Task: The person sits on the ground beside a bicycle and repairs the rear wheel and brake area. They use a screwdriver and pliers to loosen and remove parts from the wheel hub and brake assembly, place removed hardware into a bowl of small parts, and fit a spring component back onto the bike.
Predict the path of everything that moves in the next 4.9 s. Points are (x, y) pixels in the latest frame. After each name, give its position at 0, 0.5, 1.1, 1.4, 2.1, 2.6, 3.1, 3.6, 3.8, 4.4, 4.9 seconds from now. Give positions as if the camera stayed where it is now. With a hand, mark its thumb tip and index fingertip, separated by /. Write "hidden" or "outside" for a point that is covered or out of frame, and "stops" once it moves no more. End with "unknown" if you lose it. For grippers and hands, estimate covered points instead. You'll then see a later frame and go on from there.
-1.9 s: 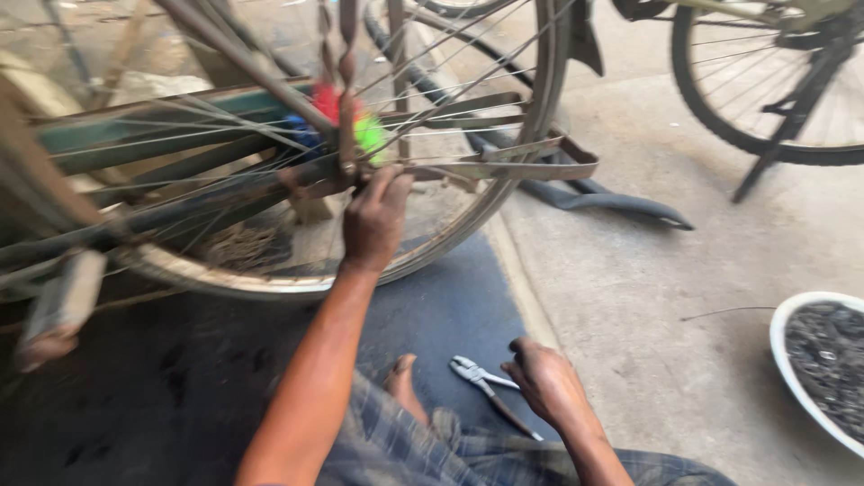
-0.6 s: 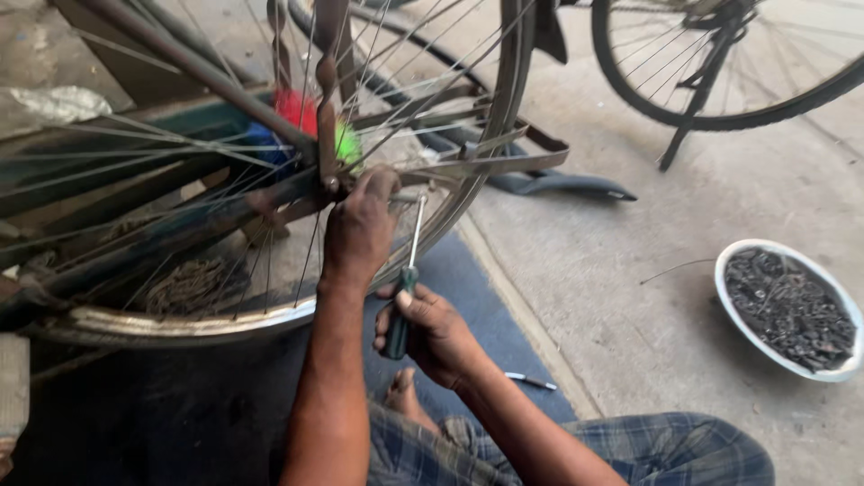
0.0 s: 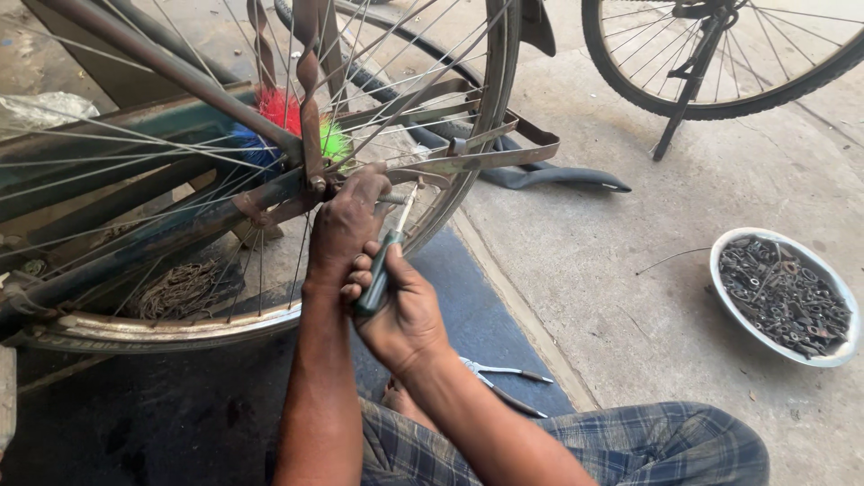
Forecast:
green-handled screwdriver: (389, 250) (397, 237) (393, 239) (394, 238) (399, 235) (412, 228) (434, 228) (442, 223) (443, 223) (456, 212) (431, 231)
left hand: (387, 206)/(383, 186) (372, 212)/(388, 185) (419, 250)/(428, 235) (376, 234)/(383, 229) (395, 228)/(406, 237) (410, 230)/(405, 232) (434, 233)/(429, 234) (445, 234)/(446, 233) (445, 233)/(449, 233) (462, 217)/(471, 216) (445, 231)/(452, 230)
right hand: (396, 243)/(370, 245) (400, 236)/(385, 236) (449, 243)/(435, 243) (391, 234)/(366, 230) (398, 240)/(384, 226) (388, 239)/(382, 245) (419, 250)/(413, 251) (436, 250)/(429, 251) (437, 250)/(434, 252) (461, 239)/(452, 235) (440, 248)/(436, 251)

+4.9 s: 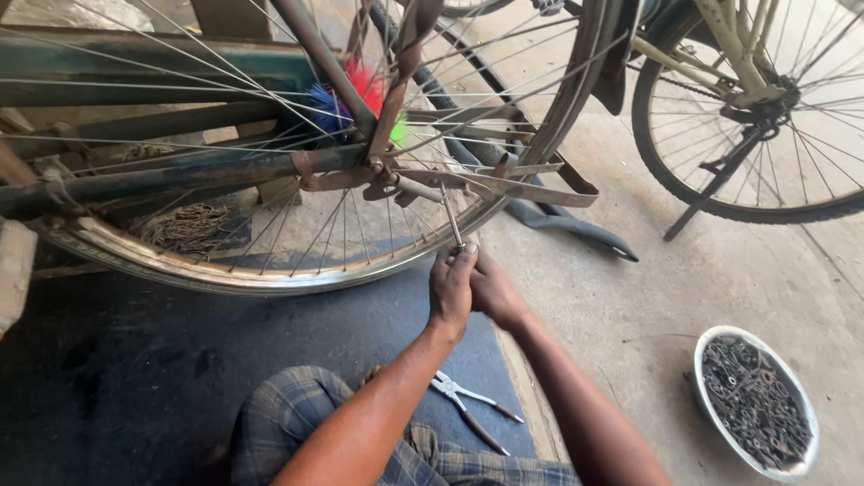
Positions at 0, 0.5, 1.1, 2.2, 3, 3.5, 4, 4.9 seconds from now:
green-handled screwdriver: (458, 243) (431, 262) (428, 230) (447, 421) stops
metal pliers: (467, 402) (467, 402) (467, 402) (457, 389) (475, 371) (514, 334) (577, 348) (526, 334)
metal coil spring: (419, 189) (424, 188) (422, 189) (382, 214) (452, 247) (496, 301) (499, 285) (521, 318)
left hand: (469, 247)/(474, 248) (432, 196)/(444, 201) (433, 232)/(442, 211) (394, 231)/(397, 228) (447, 243)/(442, 240) (495, 302)/(492, 297) (481, 286)/(481, 283) (512, 323)/(508, 321)
right hand: (457, 262)/(451, 264) (427, 266)/(408, 276) (400, 247)/(381, 240) (453, 405)/(464, 376) (464, 378)/(450, 363) (484, 384)/(491, 328) (576, 362)/(554, 338) (491, 362)/(500, 338)

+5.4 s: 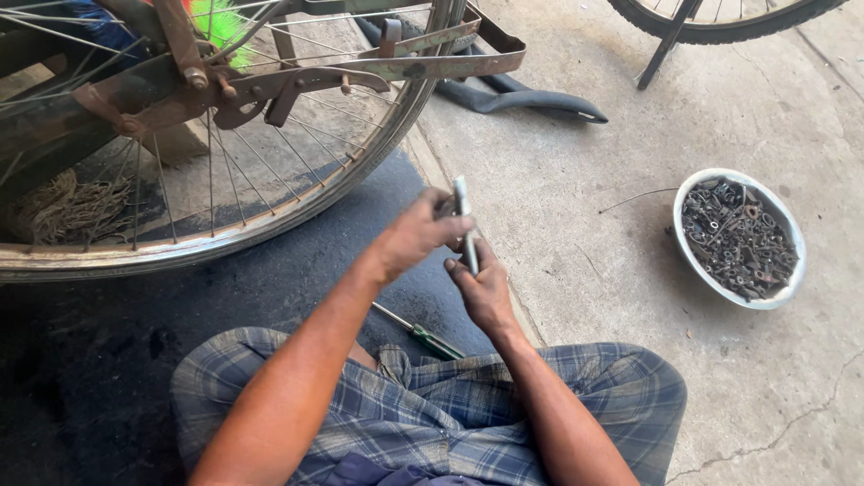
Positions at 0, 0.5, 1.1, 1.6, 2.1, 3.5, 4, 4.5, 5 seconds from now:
metal pliers: (466, 227) (456, 225) (447, 240) (451, 243) (473, 295) (446, 269) (458, 242) (461, 248) (452, 241)
metal coil spring: (447, 208) (438, 208) (432, 225) (435, 237) (441, 256) (412, 213) (436, 229) (446, 233) (436, 208)
left hand: (468, 221)/(455, 213) (463, 218)/(447, 220) (461, 240)/(440, 220) (468, 230)/(443, 228) (456, 289)/(455, 276) (426, 221)/(425, 204) (448, 232)/(452, 227) (455, 247)/(446, 222) (452, 210)/(439, 224)
right hand: (447, 262)/(454, 253) (458, 248)/(471, 242) (442, 274)/(455, 254) (438, 274)/(449, 269) (463, 365)/(461, 338) (436, 319)/(431, 268) (441, 288)/(462, 238) (447, 282)/(461, 260) (446, 264)/(466, 260)

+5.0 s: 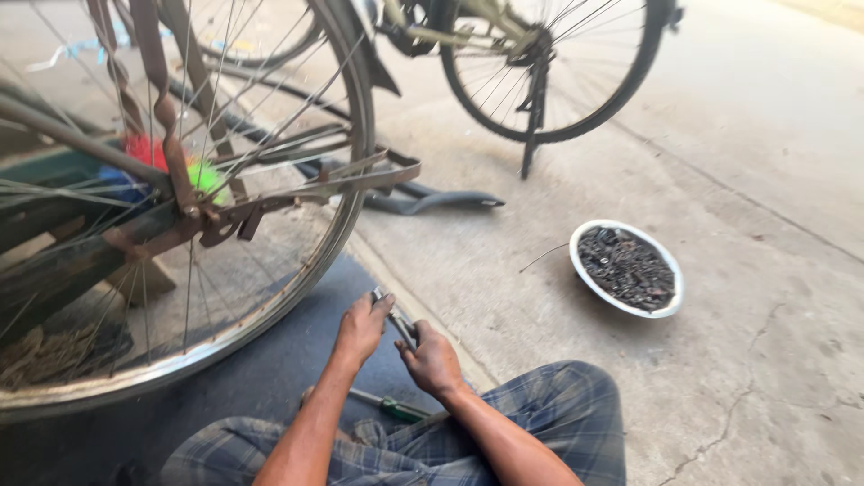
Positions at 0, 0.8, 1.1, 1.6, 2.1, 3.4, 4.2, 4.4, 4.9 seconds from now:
metal pliers: (398, 321) (423, 326) (418, 345) (430, 384) (409, 398) (402, 376) stops
metal coil spring: (378, 296) (396, 313) (389, 335) (380, 361) (344, 375) (295, 259) (242, 225) (233, 236) (238, 212)
left hand: (391, 293)/(384, 309) (420, 321)/(402, 306) (424, 346)/(391, 331) (421, 377)/(397, 353) (382, 387)/(377, 360) (277, 271)/(268, 247) (232, 225)/(244, 223) (227, 227)/(235, 232) (262, 213)/(274, 217)
right hand: (397, 342)/(414, 336) (428, 351)/(439, 332) (410, 369)/(423, 360) (429, 445)/(432, 436) (442, 461)/(428, 460) (341, 261)/(343, 263) (307, 234)/(310, 237) (289, 251)/(294, 256) (355, 315)/(352, 312)

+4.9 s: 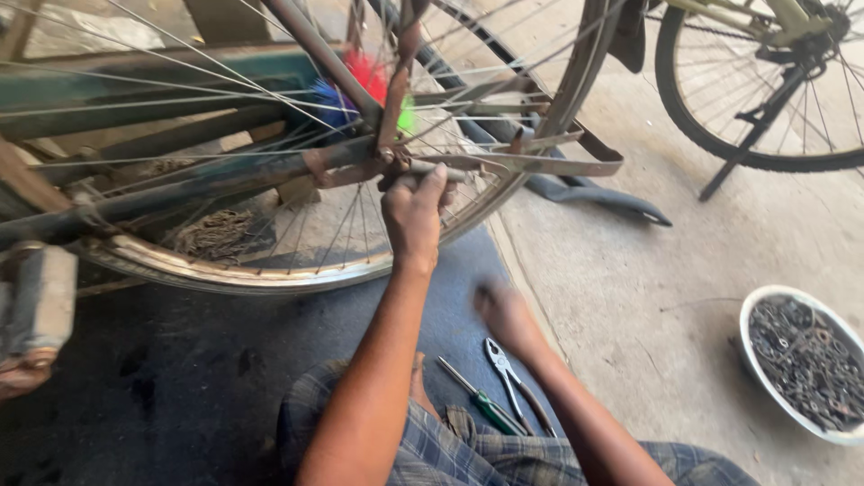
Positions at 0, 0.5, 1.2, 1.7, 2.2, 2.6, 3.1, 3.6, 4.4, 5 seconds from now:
green-handled screwdriver: (481, 398) (484, 358) (451, 258) (443, 229) (445, 230) (453, 223) (475, 227) (491, 222) (494, 216) (500, 216)
metal coil spring: (439, 171) (449, 173) (449, 176) (450, 190) (446, 189) (454, 175) stops
left hand: (440, 167)/(448, 175) (436, 174)/(446, 174) (431, 182)/(439, 181) (416, 188)/(431, 196) (419, 189)/(433, 186) (432, 210)/(449, 219) (455, 227)/(473, 227) (475, 228)/(496, 225) (475, 229)/(518, 224) (464, 239)/(516, 223)
right hand: (480, 296)/(477, 290) (469, 357)/(477, 357) (466, 245)/(441, 249) (461, 216)/(434, 215) (421, 219)/(427, 214) (428, 229)/(443, 224) (454, 234)/(471, 231) (482, 240)/(495, 240) (491, 231)/(502, 234) (485, 237)/(509, 232)

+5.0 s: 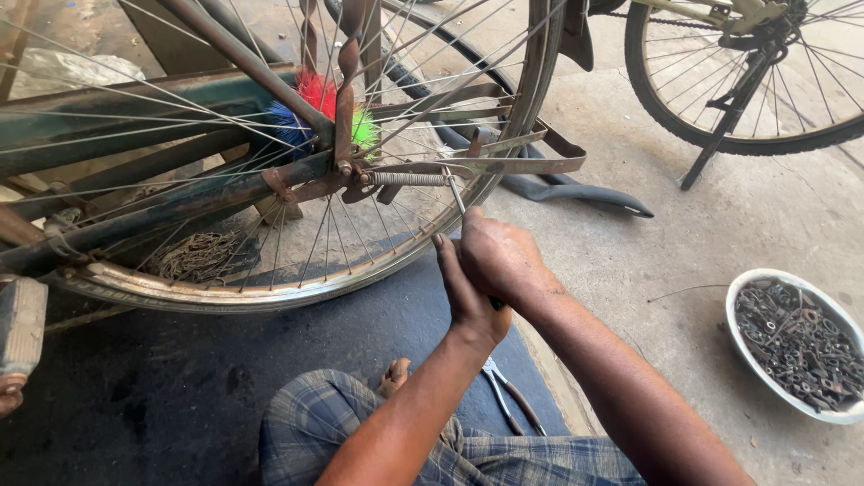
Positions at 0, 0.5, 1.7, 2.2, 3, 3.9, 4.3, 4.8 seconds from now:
green-handled screwdriver: (466, 219) (472, 239) (482, 232) (479, 232) (470, 229) (603, 221) (535, 375) (512, 374)
metal pliers: (505, 392) (505, 392) (434, 258) (419, 236) (557, 287) (592, 362) (575, 346) (542, 350)
left hand: (432, 244)/(487, 224) (457, 230)/(497, 252) (511, 246)/(502, 256) (503, 238)/(502, 239) (461, 246)/(451, 247) (637, 235)/(636, 237) (540, 387)/(525, 365) (542, 201)/(531, 131)
right hand: (453, 240)/(479, 234) (513, 241)/(517, 239) (406, 232)/(397, 250) (388, 242)/(382, 253) (463, 255)/(446, 253) (565, 358)/(547, 364) (550, 354)/(537, 352) (514, 369)/(506, 374)

